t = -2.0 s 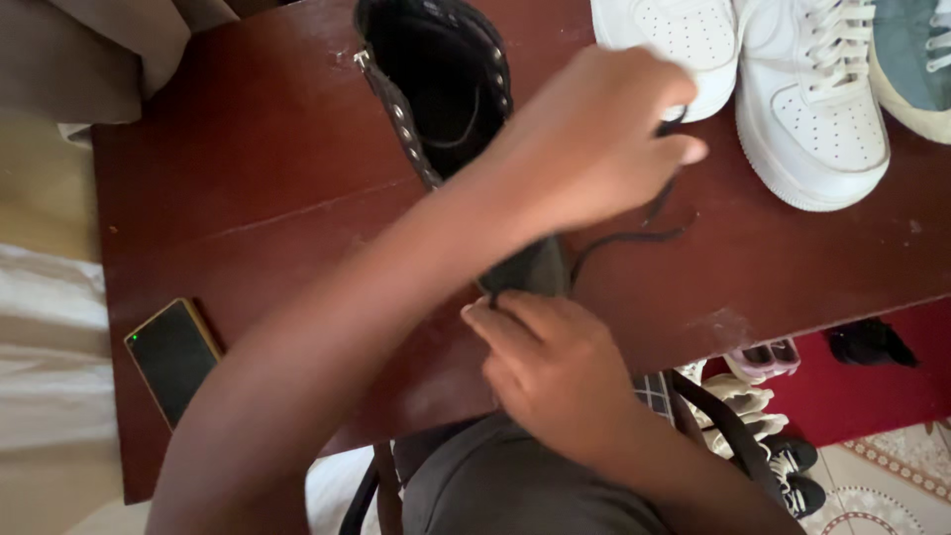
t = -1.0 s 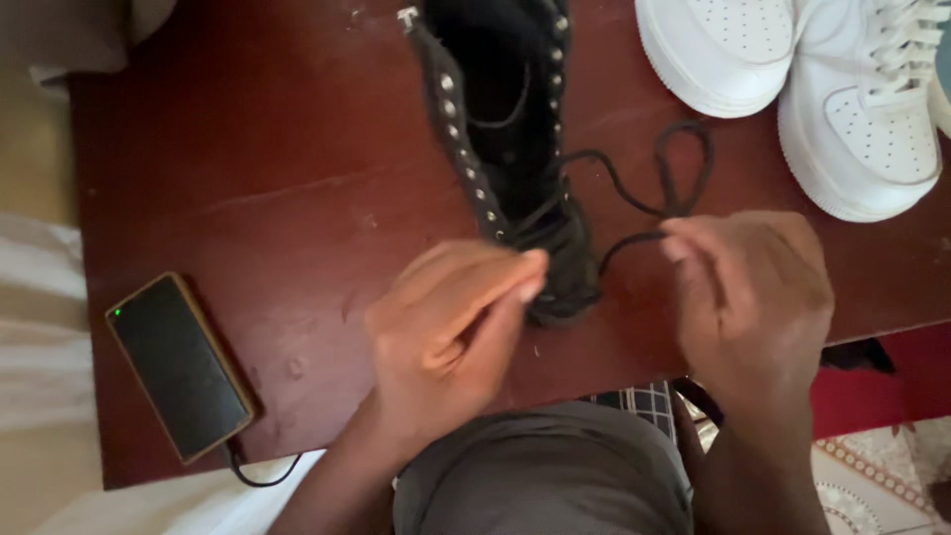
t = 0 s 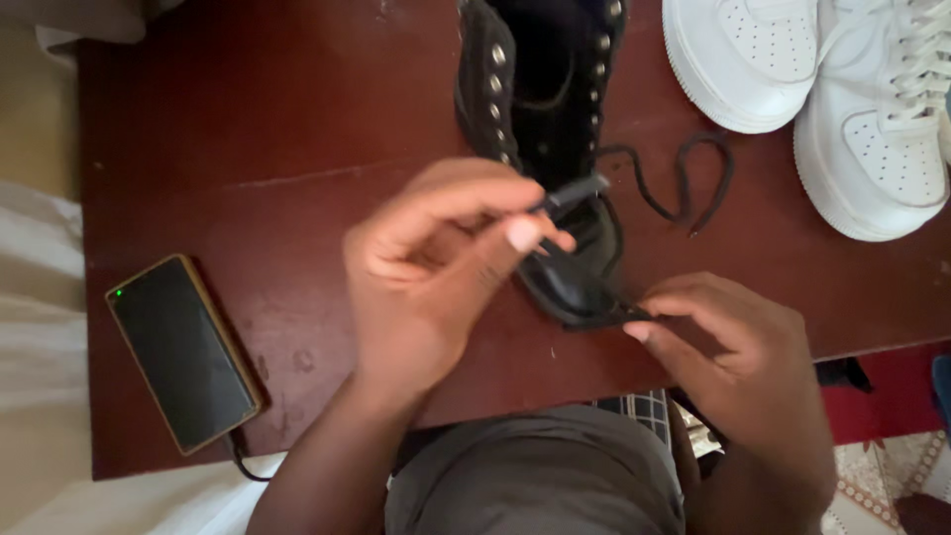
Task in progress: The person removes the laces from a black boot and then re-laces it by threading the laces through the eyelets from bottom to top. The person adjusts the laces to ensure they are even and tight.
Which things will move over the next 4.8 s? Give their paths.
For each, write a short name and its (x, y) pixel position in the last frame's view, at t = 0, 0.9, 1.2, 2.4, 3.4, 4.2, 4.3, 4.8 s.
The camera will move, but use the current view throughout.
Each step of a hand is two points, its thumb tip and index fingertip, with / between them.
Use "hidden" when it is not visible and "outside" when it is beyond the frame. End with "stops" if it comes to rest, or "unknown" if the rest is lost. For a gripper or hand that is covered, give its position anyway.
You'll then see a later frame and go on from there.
black ankle boot: (547, 141) (547, 141) (547, 141) (541, 183) (546, 174) stops
black shoelace: (582, 245) (562, 250) (571, 239) (575, 227) (553, 253) (555, 274) (554, 273) (581, 227)
left hand: (528, 226)/(529, 204) (498, 244)/(501, 201) (504, 239)/(514, 212) (503, 251)/(497, 230) (558, 267)/(503, 210) (548, 266)/(504, 209) (541, 263)/(505, 199) (502, 233)/(527, 197)
right hand: (627, 325)/(644, 302) (601, 348)/(599, 310) (602, 282)/(608, 252) (613, 189)/(610, 175) (553, 229)/(549, 215) (556, 224)/(554, 189) (548, 230)/(542, 198) (606, 198)/(609, 190)

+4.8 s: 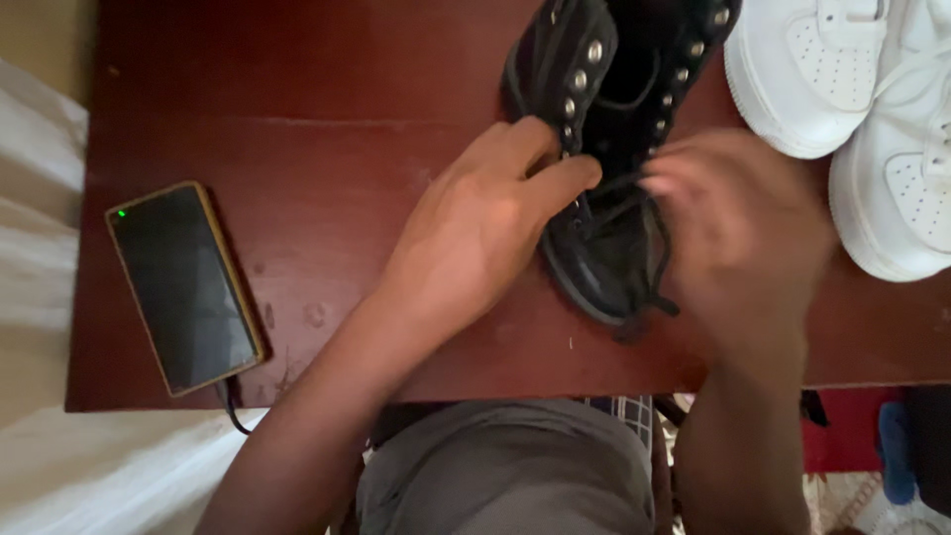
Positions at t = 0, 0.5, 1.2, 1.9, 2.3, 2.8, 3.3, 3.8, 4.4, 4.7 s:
black shoelace: (632, 208) (603, 209) (649, 184) (674, 171) (583, 215) (632, 182) (683, 175) (707, 171) (637, 191) (613, 207)
left hand: (552, 200)/(590, 166) (542, 197)/(593, 167) (533, 208)/(578, 173) (533, 207)/(574, 174) (534, 204)/(577, 173) (532, 204)/(573, 172) (521, 199)/(559, 168) (560, 204)/(578, 176) (574, 202)/(582, 174) (582, 185)/(582, 173)
right hand: (664, 182)/(671, 173) (612, 204)/(608, 169) (724, 162)/(741, 128) (772, 121)/(765, 113) (594, 205)/(594, 183) (666, 149)/(668, 139) (761, 144)/(771, 124) (841, 160)/(856, 124) (659, 221)/(696, 187) (651, 238)/(667, 221)

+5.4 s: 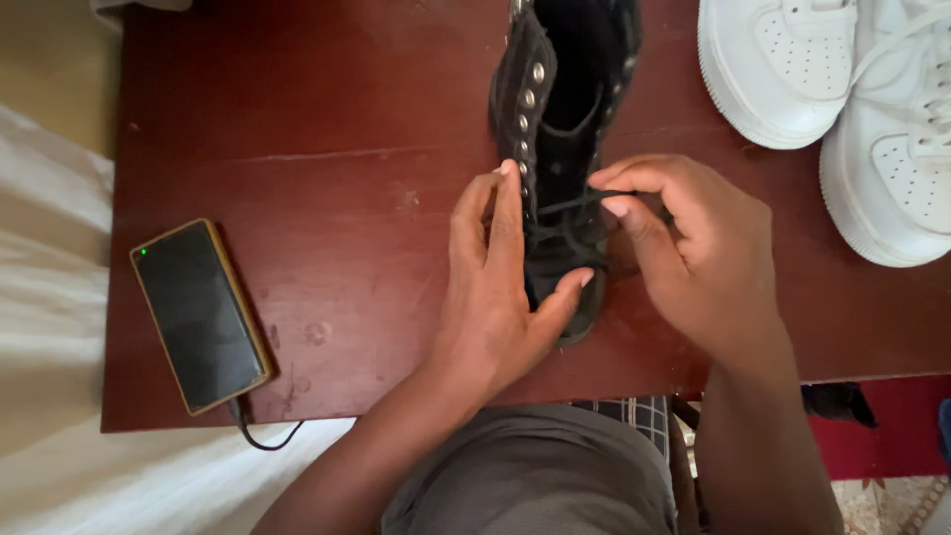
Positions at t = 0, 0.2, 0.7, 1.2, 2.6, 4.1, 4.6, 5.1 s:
black ankle boot: (562, 160) (561, 159) (580, 133) stops
black shoelace: (580, 211) (579, 213) (665, 197) (688, 194) (686, 183) (630, 196) (636, 185) (626, 181)
left hand: (580, 278)/(502, 165) (574, 277)/(500, 167) (613, 227)/(639, 177) (606, 198)/(619, 153) (587, 199)/(592, 179) (591, 195)/(606, 171) (598, 186)/(609, 171) (582, 181)/(597, 175)
right hand: (612, 199)/(608, 179) (622, 196)/(616, 182) (698, 199)/(712, 173) (820, 168)/(836, 140) (781, 165)/(796, 148) (623, 197)/(640, 190) (622, 194)/(637, 173) (583, 221)/(621, 188)

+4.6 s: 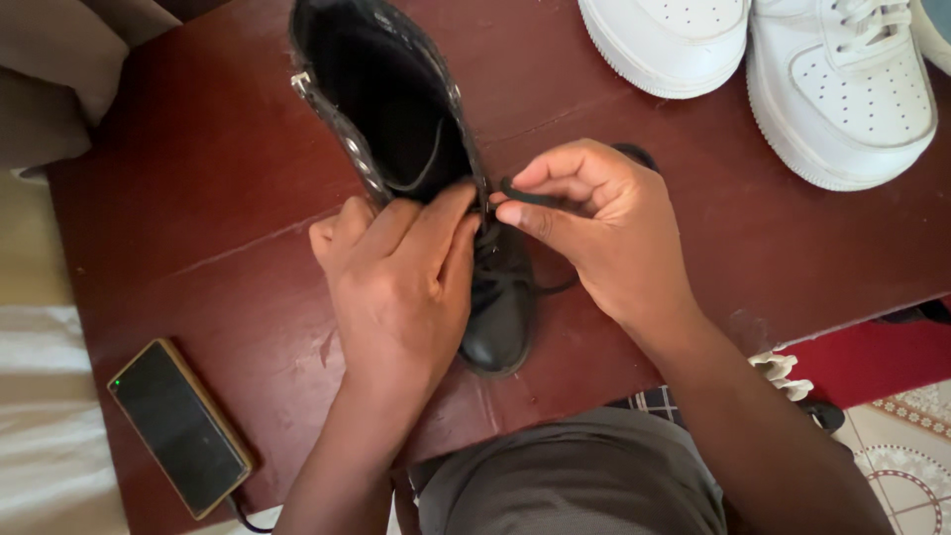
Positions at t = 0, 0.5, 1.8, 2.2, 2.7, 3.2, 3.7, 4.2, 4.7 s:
black shoelace: (517, 201) (503, 201) (473, 219) (485, 227) (460, 225) (478, 237) (470, 232) (437, 219) (473, 236)
left hand: (473, 218)/(473, 203) (452, 220)/(458, 213) (393, 237)/(408, 208) (455, 227)/(461, 190) (358, 205)/(362, 204) (453, 227)/(455, 197) (429, 215)/(418, 207) (314, 234)/(285, 226) (442, 230)/(428, 205)
right hand: (512, 211)/(523, 182) (477, 252)/(513, 202) (472, 271)/(516, 248) (484, 277)/(516, 229) (481, 276)/(513, 233) (488, 272)/(514, 231) (491, 273)/(516, 235) (485, 271)/(514, 236) (497, 277)/(520, 235)

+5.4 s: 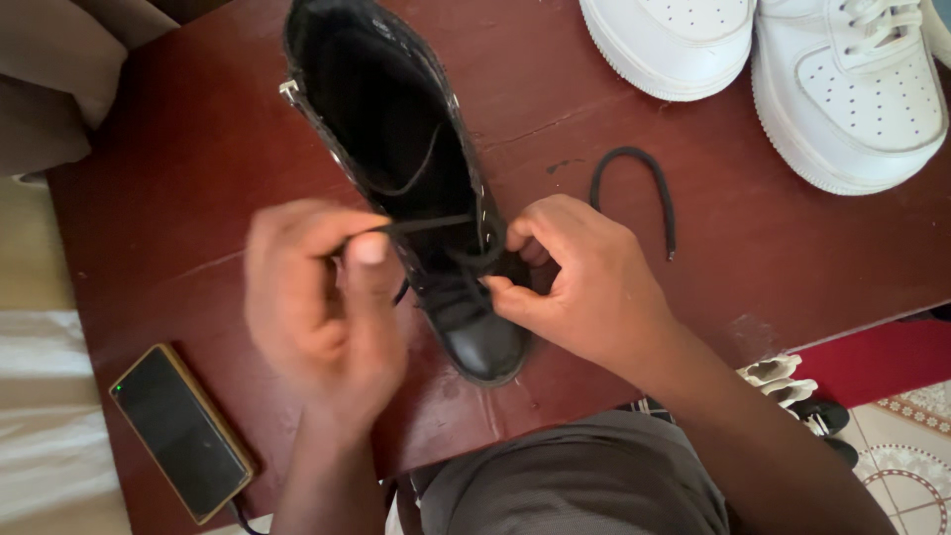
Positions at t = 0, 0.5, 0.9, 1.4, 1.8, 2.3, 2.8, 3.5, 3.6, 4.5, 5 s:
black ankle boot: (422, 190) (429, 189) (429, 185) (426, 190) (432, 193) (428, 201) (421, 216) (405, 215) (405, 215) (431, 191) (424, 186)
black shoelace: (453, 238) (450, 244) (452, 253) (442, 246) (452, 245) (441, 246) (436, 260) (465, 283) (493, 301) (563, 189) (594, 219)
left hand: (376, 231)/(366, 229) (410, 229)/(402, 204) (417, 255)/(434, 195) (426, 238)/(412, 216) (431, 238)/(409, 225) (399, 263)/(389, 233) (326, 260)/(337, 227) (429, 329)/(449, 269) (472, 347)/(494, 279) (526, 373)/(511, 347) (527, 346)/(516, 336)
right hand: (493, 286)/(518, 246) (493, 284)/(520, 242) (500, 277)/(520, 239) (509, 272)/(524, 234) (520, 268)/(529, 232) (523, 264)/(531, 235) (519, 269)/(537, 242) (523, 291)/(531, 268) (510, 345)/(508, 311) (625, 132)/(602, 74) (670, 217)/(693, 198)

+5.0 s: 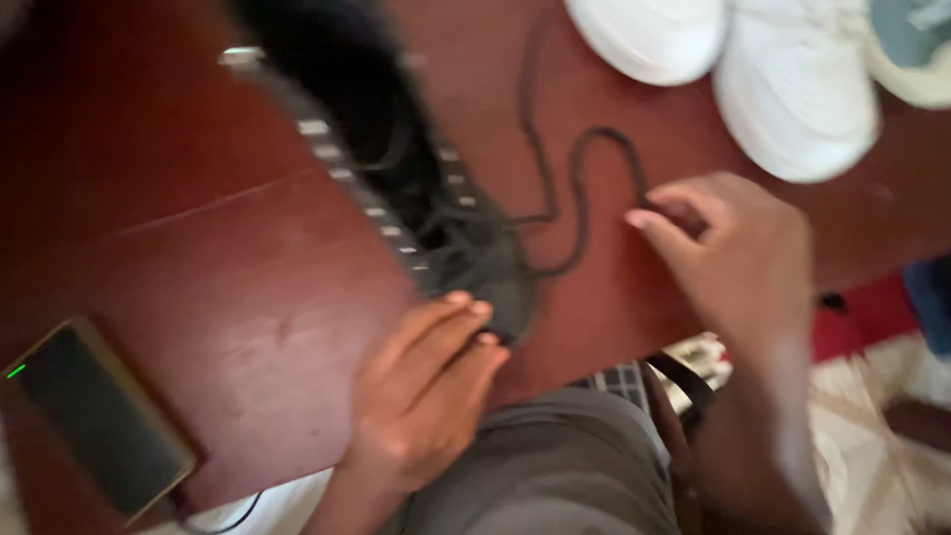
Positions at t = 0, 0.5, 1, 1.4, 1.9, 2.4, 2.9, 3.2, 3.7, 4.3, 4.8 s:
black ankle boot: (398, 175) (405, 181) (396, 205) (396, 205) (396, 205) (396, 205) (396, 205) (406, 196) (411, 199) (411, 190) (398, 189)
black shoelace: (565, 215) (559, 223) (497, 255) (481, 260) (435, 285) (430, 295) (457, 281) (372, 358) (429, 325) (467, 289) (442, 262)
left hand: (501, 347)/(491, 338) (503, 353)/(490, 346) (512, 345)/(486, 312) (461, 343)/(452, 328) (223, 335)/(228, 312) (283, 360)/(275, 358) (451, 357)/(438, 334) (258, 456)/(219, 431) (341, 309)/(330, 299) (427, 284)/(416, 260) (435, 275)/(434, 266)
right hand: (640, 218)/(662, 200) (651, 216)/(649, 196) (521, 324)/(511, 290) (495, 322)/(492, 292) (492, 327)/(491, 313) (496, 341)/(496, 330) (477, 356)/(486, 334) (450, 333)/(435, 291) (422, 329)/(452, 272) (504, 287)/(486, 226) (459, 241)/(451, 217)

